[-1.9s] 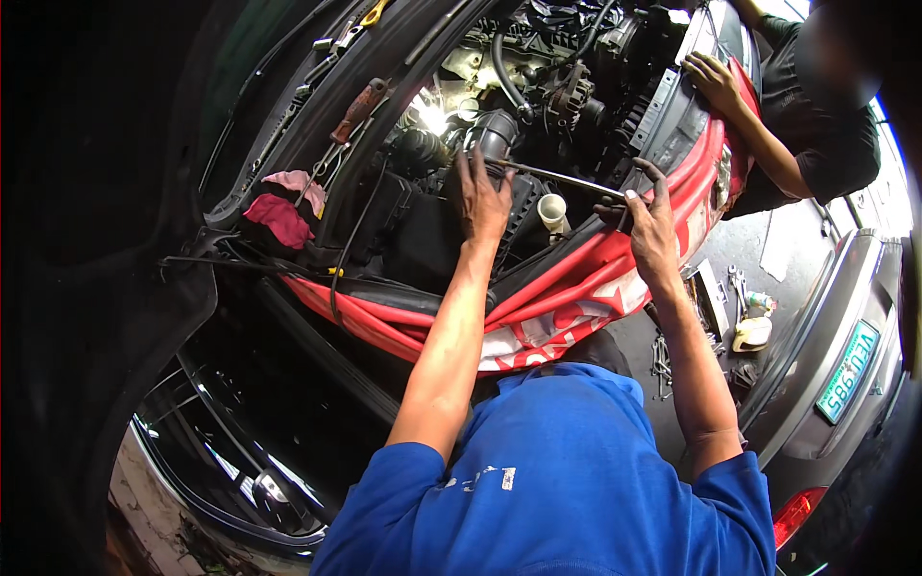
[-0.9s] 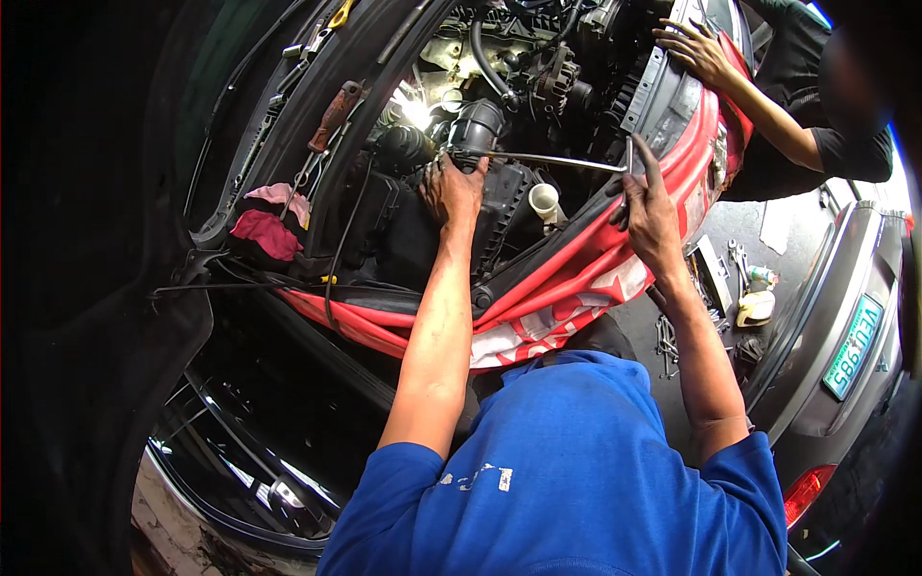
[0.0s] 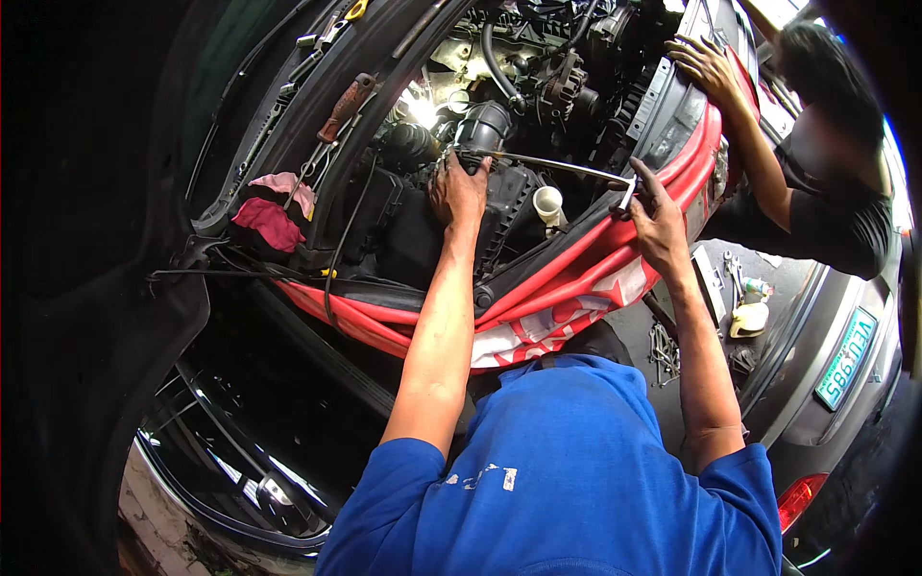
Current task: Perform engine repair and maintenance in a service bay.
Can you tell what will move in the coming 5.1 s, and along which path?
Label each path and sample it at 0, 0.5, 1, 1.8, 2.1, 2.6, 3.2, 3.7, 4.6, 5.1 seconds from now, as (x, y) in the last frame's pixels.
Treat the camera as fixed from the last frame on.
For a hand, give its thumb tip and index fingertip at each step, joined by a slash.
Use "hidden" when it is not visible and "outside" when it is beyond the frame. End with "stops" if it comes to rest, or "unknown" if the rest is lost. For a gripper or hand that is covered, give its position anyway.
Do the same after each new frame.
left hand: (490, 160)/(450, 148) (486, 161)/(449, 147) (487, 161)/(449, 148) (553, 170)/(558, 158) (556, 167)/(561, 157) (569, 161)/(557, 154) (578, 166)/(567, 164) (548, 179)/(518, 148) (496, 167)/(449, 161) (495, 165)/(450, 159)
right hand: (634, 194)/(634, 159) (631, 184)/(638, 150) (627, 179)/(625, 211) (632, 199)/(632, 196) (629, 188)/(635, 217) (649, 204)/(627, 182) (634, 162)/(629, 166) (641, 182)/(636, 160) (640, 192)/(644, 187) (629, 193)/(629, 177)

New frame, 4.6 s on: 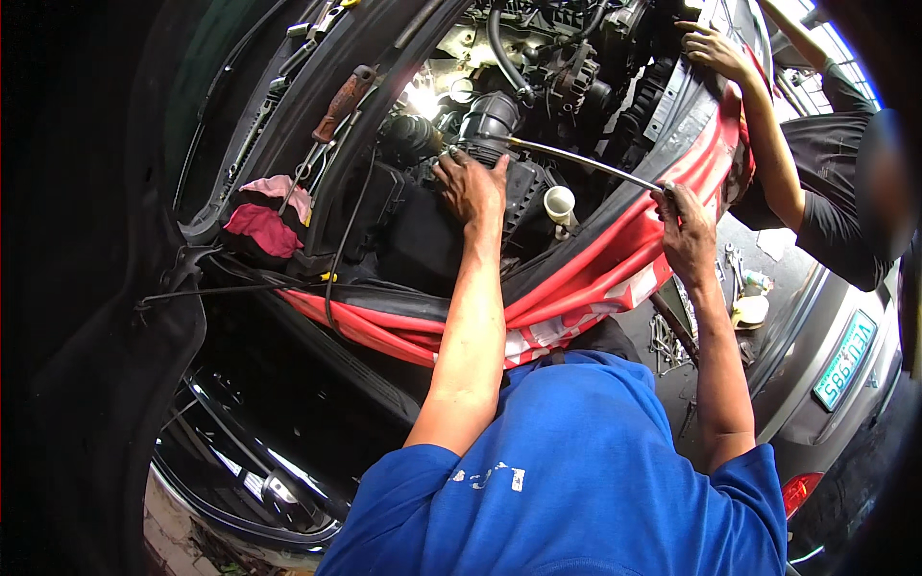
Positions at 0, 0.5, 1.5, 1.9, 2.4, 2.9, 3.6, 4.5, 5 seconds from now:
left hand: (504, 161)/(455, 153) (504, 159)/(455, 151) (509, 159)/(456, 149) (506, 157)/(457, 150) (505, 160)/(460, 151) (507, 158)/(456, 147) (572, 167)/(570, 154) (571, 171)/(575, 163) (571, 170)/(575, 160)
right hand: (658, 197)/(662, 191) (647, 197)/(648, 180) (645, 186)/(642, 188) (658, 194)/(657, 148) (651, 165)/(662, 142) (657, 192)/(648, 166) (656, 179)/(636, 207) (662, 210)/(657, 179) (654, 205)/(662, 183)

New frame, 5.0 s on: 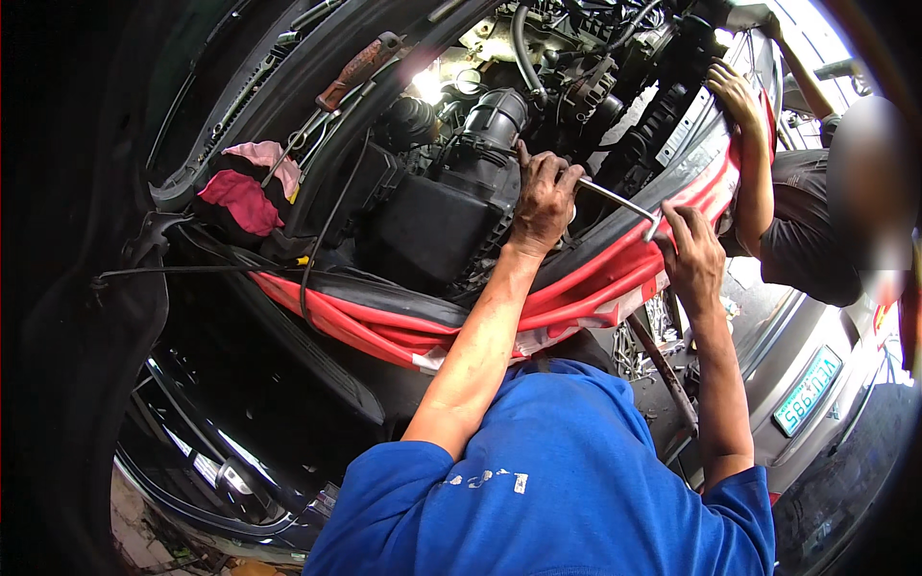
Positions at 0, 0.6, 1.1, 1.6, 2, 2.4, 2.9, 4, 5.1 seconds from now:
left hand: (575, 180)/(583, 172) (575, 179)/(582, 171) (567, 180)/(579, 168) (562, 177)/(576, 166) (573, 183)/(585, 172) (573, 179)/(580, 170) (576, 180)/(578, 170) (574, 183)/(568, 170) (486, 158)/(452, 139)
right hand: (654, 229)/(666, 208) (656, 204)/(651, 236) (643, 220)/(656, 208) (651, 230)/(643, 198) (652, 219)/(647, 227) (653, 232)/(636, 202) (659, 231)/(631, 203) (622, 182)/(615, 213) (619, 190)/(620, 203)

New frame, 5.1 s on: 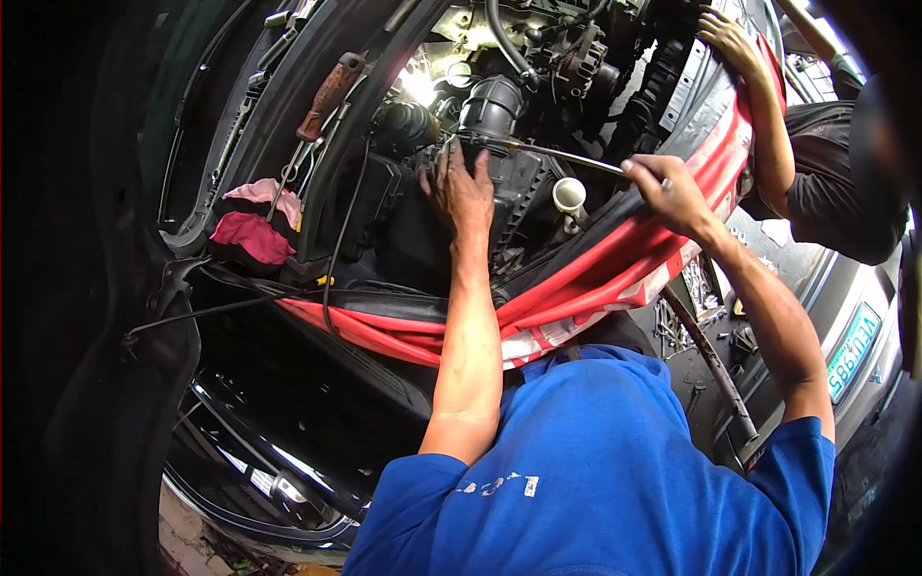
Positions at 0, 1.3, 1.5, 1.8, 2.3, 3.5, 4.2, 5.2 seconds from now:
left hand: (486, 151)/(450, 138) (499, 147)/(466, 132) (503, 148)/(468, 132) (499, 148)/(462, 134) (495, 148)/(463, 133) (495, 146)/(452, 138) stops
right hand: (626, 164)/(630, 177) (641, 192)/(614, 158) (628, 163)/(627, 179) (626, 173)/(630, 185) (639, 182)/(622, 158) (625, 157)/(629, 169) (624, 188)/(622, 167) (640, 185)/(623, 158)

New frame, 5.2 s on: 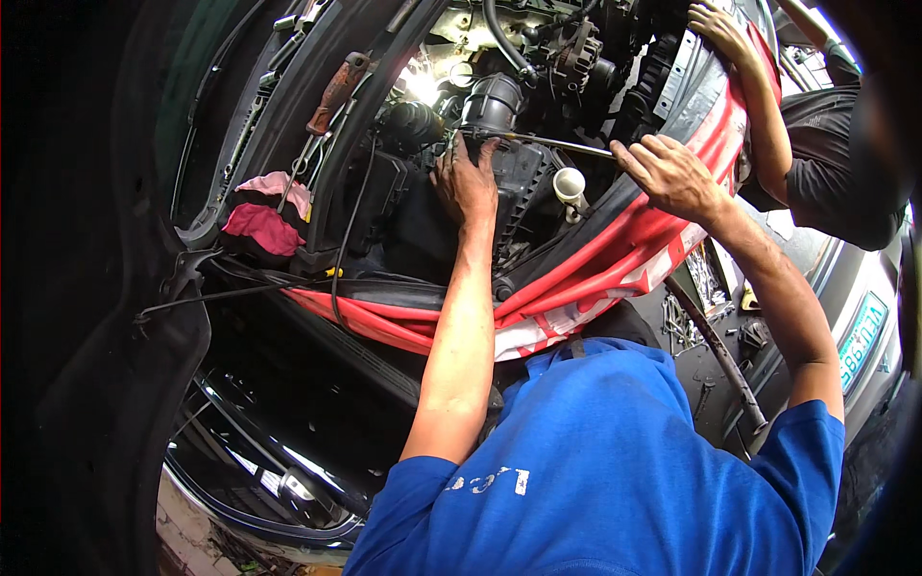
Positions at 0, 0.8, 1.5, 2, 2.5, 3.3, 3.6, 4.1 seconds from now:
right hand: (640, 173)/(622, 147) (626, 169)/(628, 155) (640, 167)/(625, 139) (625, 149)/(629, 155) (624, 166)/(631, 166) (622, 173)/(634, 176) (618, 156)/(623, 164) (624, 176)/(632, 177)

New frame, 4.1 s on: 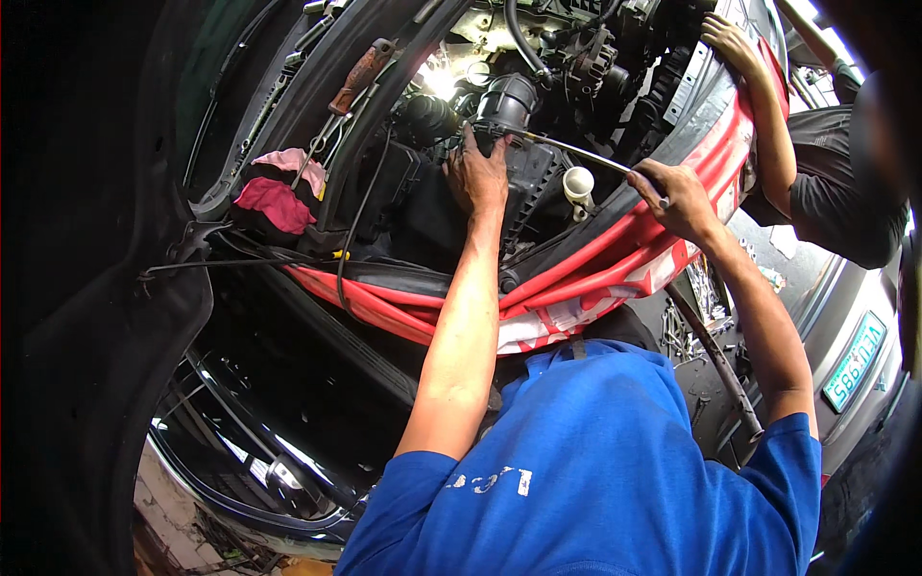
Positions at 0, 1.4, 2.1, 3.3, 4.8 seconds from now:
long metal T-handle socket wrench: (585, 153) (583, 145) (619, 149) (573, 144) (576, 140)
right hand: (632, 178)/(639, 180) (634, 158)/(649, 167) (678, 186)/(680, 193) (628, 160)/(637, 160) (650, 167)/(634, 138)

